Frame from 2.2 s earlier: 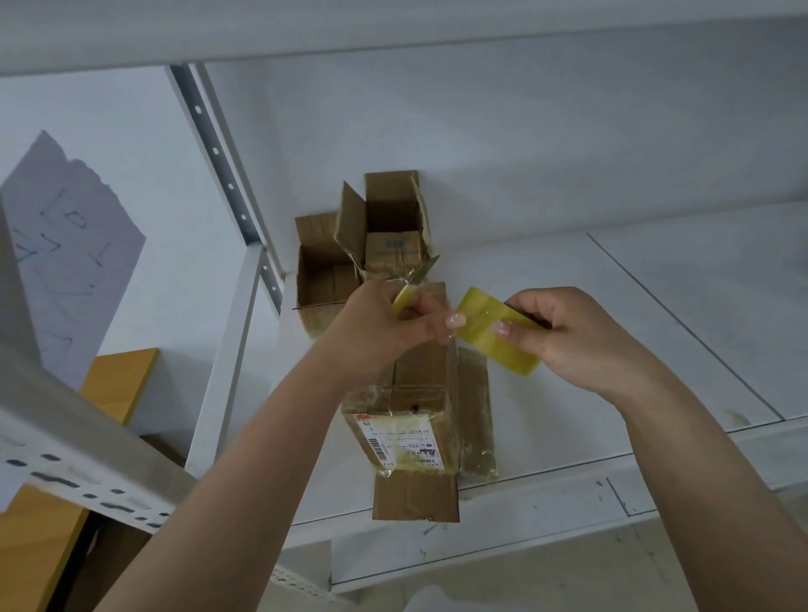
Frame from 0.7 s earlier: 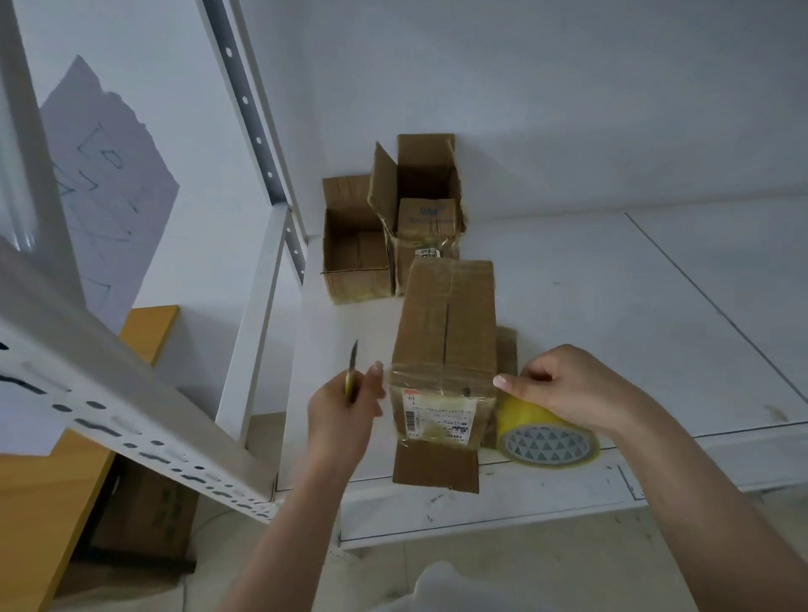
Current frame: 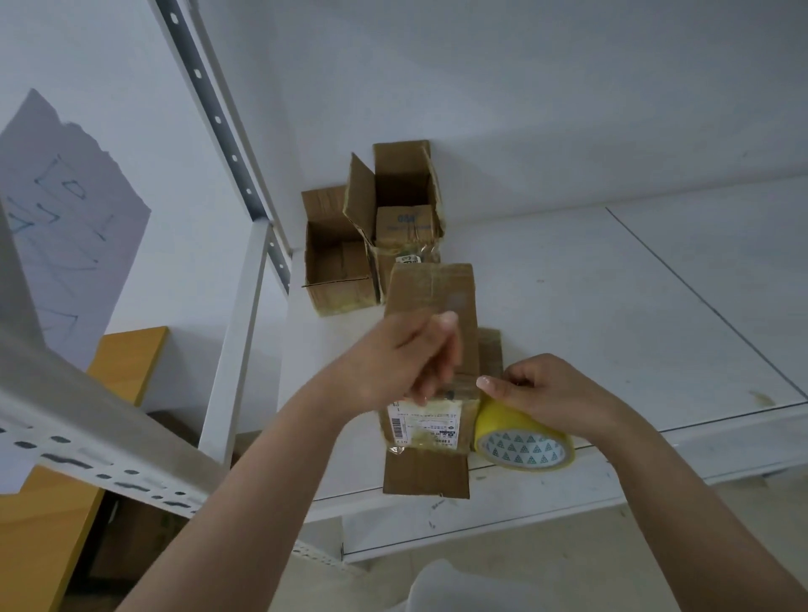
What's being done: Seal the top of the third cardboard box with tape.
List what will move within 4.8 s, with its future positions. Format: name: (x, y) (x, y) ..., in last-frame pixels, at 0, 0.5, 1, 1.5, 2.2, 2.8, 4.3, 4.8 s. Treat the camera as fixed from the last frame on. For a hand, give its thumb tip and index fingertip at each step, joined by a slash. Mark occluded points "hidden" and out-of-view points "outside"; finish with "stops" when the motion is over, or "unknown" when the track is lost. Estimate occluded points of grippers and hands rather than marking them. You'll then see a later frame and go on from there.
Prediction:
yellow tape roll: (523, 437) (582, 455) (628, 448) (627, 460) (595, 358) (594, 375) (585, 374) (585, 374)
yellow utility knife: hidden hidden (508, 386) (486, 359) (469, 329) (328, 346) (389, 354) (366, 330)
left hand: (451, 316)/(451, 363) (475, 334)/(465, 372) (521, 372)/(468, 394) (487, 377)/(471, 377) (519, 336)/(507, 360) (357, 333)/(359, 343) (436, 340)/(429, 306) (392, 302)/(405, 298)
right hand: (477, 379)/(518, 405) (509, 414)/(513, 402) (539, 383)/(552, 395) (554, 394)/(570, 409) (552, 314)/(563, 282) (567, 393)/(583, 365) (465, 365)/(462, 307) (491, 335)/(501, 358)

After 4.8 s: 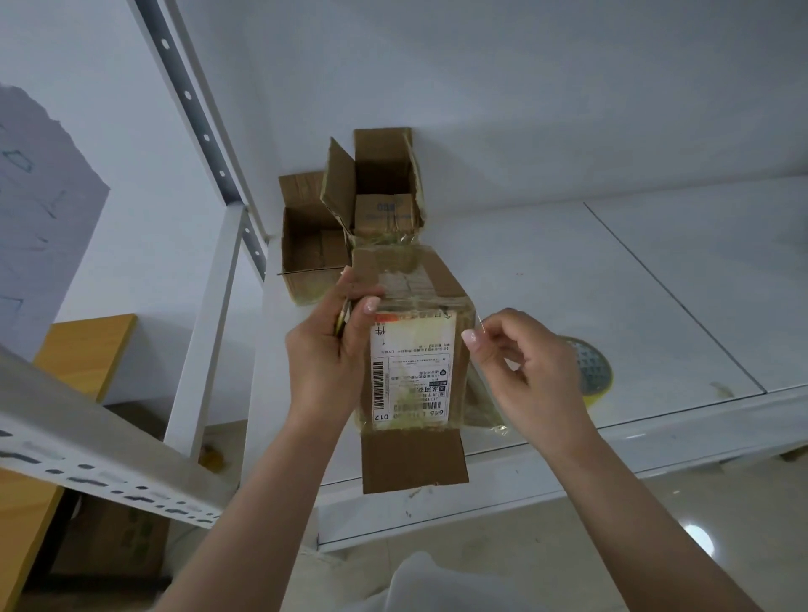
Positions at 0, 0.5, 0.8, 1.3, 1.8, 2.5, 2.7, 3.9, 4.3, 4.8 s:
yellow utility knife: (342, 319) (332, 324) (347, 377) (348, 429) (322, 431) (343, 386) (341, 384) (267, 354) (295, 362) hidden
long cardboard box with white shipping label: (414, 350) (400, 353) (403, 366) (393, 371) (396, 370) (409, 371) (409, 372) (426, 372) (405, 371) (419, 372)
left hand: (370, 291)/(383, 287) (351, 300)/(360, 291) (396, 382)/(379, 337) (385, 416)/(385, 385) (351, 416)/(357, 380) (381, 371)/(348, 321) (378, 367)/(345, 326) (284, 327)/(322, 336) (319, 348)/(332, 358) (330, 330)/(358, 343)
right hand: (469, 326)/(479, 349) (447, 313)/(438, 285) (437, 353)/(422, 307) (406, 408)/(397, 365) (417, 407)/(408, 365) (399, 260)/(410, 290) (404, 257)/(417, 290) (422, 276)/(398, 282) (381, 378)/(439, 291) (405, 367)/(456, 318)

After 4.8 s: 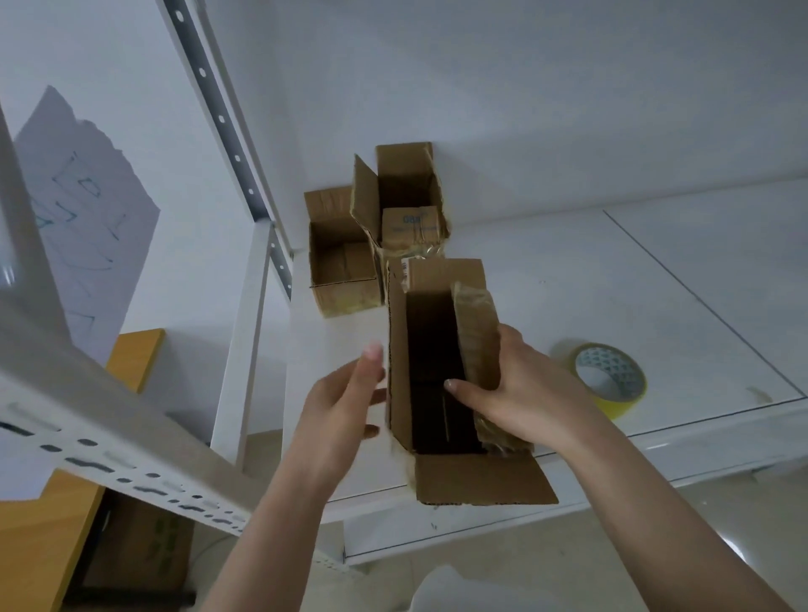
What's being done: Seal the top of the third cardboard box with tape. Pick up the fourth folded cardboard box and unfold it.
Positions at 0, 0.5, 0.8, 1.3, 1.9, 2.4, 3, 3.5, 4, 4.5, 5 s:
long cardboard box with white shipping label: (449, 381) (522, 306) (566, 197) (492, 230) (477, 227) (480, 236) stops
left hand: (378, 340)/(398, 353) (446, 296)/(450, 328) (500, 193)/(507, 210) (470, 179)/(460, 214) (412, 245)/(432, 223) (446, 224)/(447, 211) (664, 334)/(675, 308) outside outside outside outside
right hand: (443, 376)/(489, 326) (604, 287)/(626, 323) (616, 242)/(625, 261) (541, 240)/(543, 259) (517, 215)/(521, 237) (537, 228)/(556, 223) (736, 350)/(760, 339) outside outside outside outside

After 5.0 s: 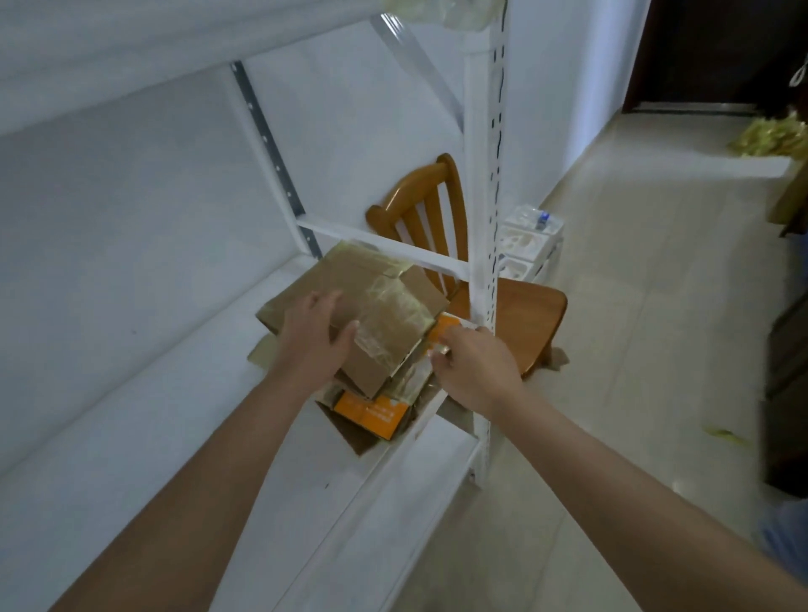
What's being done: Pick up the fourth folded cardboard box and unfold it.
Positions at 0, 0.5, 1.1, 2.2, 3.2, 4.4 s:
plain cardboard box with old tape: (353, 313) (363, 311) (344, 303) outside hidden hidden
left hand: (355, 320)/(340, 289) (348, 286)/(305, 274) (319, 268)/(260, 258) unknown
right hand: (431, 345)/(441, 350) (377, 317)/(435, 301) (362, 310)/(414, 282) unknown

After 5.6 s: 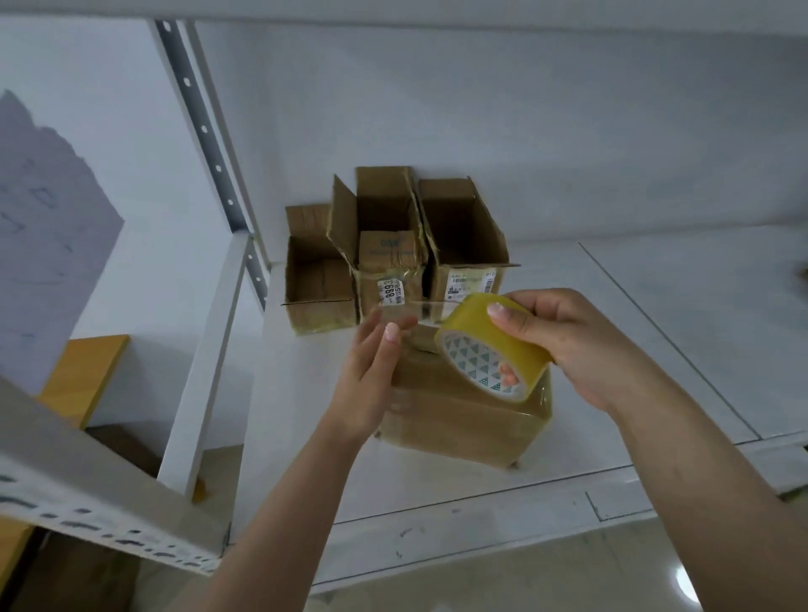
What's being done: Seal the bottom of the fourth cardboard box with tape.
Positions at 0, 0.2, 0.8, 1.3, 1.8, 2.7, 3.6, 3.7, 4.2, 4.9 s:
yellow tape roll: (494, 348) (485, 347) (527, 352) (493, 348) (494, 350) (611, 376) (602, 424) (601, 424) (578, 423) (580, 419)
yellow utility knife: (314, 449) (314, 449) (314, 449) (314, 449) (314, 449) (314, 449) (314, 449) (314, 449) (316, 441) (523, 302)
plain cardboard box with old tape: (465, 404) (467, 403) (467, 403) (463, 398) (462, 400) (475, 392) (468, 393) (469, 395) (449, 389) (449, 389)
left hand: (394, 317)/(421, 318) (434, 289)/(481, 307) (394, 302)/(417, 297) (377, 335)/(393, 333) (383, 393)/(403, 384) (471, 410)/(457, 317) (511, 413)/(520, 338) (512, 414)/(523, 338) (325, 465)/(310, 450) (518, 308)/(517, 345)
right hand: (491, 313)/(470, 319) (477, 317)/(459, 324) (485, 306)/(476, 312) (438, 288)/(463, 313) (444, 288)/(466, 312) (536, 316)/(589, 349) (537, 356)/(574, 392) (535, 353)/(571, 394) (515, 350)/(557, 390) (545, 375)/(545, 390)

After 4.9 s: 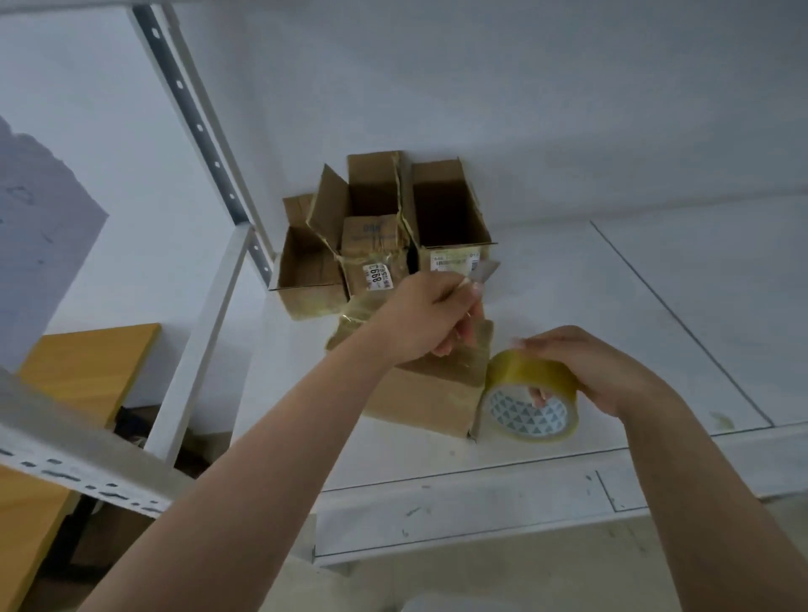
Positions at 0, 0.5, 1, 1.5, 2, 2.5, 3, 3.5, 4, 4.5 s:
yellow tape roll: (529, 395) (546, 427) (555, 416) (554, 418) (557, 430) (523, 408) (511, 393) (481, 412) (517, 400) (493, 384)
yellow utility knife: (475, 279) (481, 287) (520, 344) (527, 314) (511, 307) (404, 368) (360, 305) (364, 326) (274, 364) (287, 368)
plain cardboard box with old tape: (419, 375) (419, 375) (419, 375) (419, 375) (410, 354) (386, 358) (379, 364) stops
left hand: (471, 285)/(471, 322) (471, 290)/(462, 328) (509, 337)/(483, 356) (498, 315)/(484, 335) (494, 336)/(477, 313) (404, 402)/(433, 352) (410, 287)/(416, 313) (423, 329)/(398, 352) (323, 358)/(305, 392) (328, 360)/(317, 392)
right hand: (500, 352)/(510, 369) (500, 380)/(505, 369) (525, 360)/(529, 368) (527, 354)/(532, 366) (542, 361)/(548, 386) (498, 339)/(505, 361) (488, 307)/(477, 336) (458, 352)/(439, 319) (457, 350)/(476, 348) (439, 347)/(462, 342)

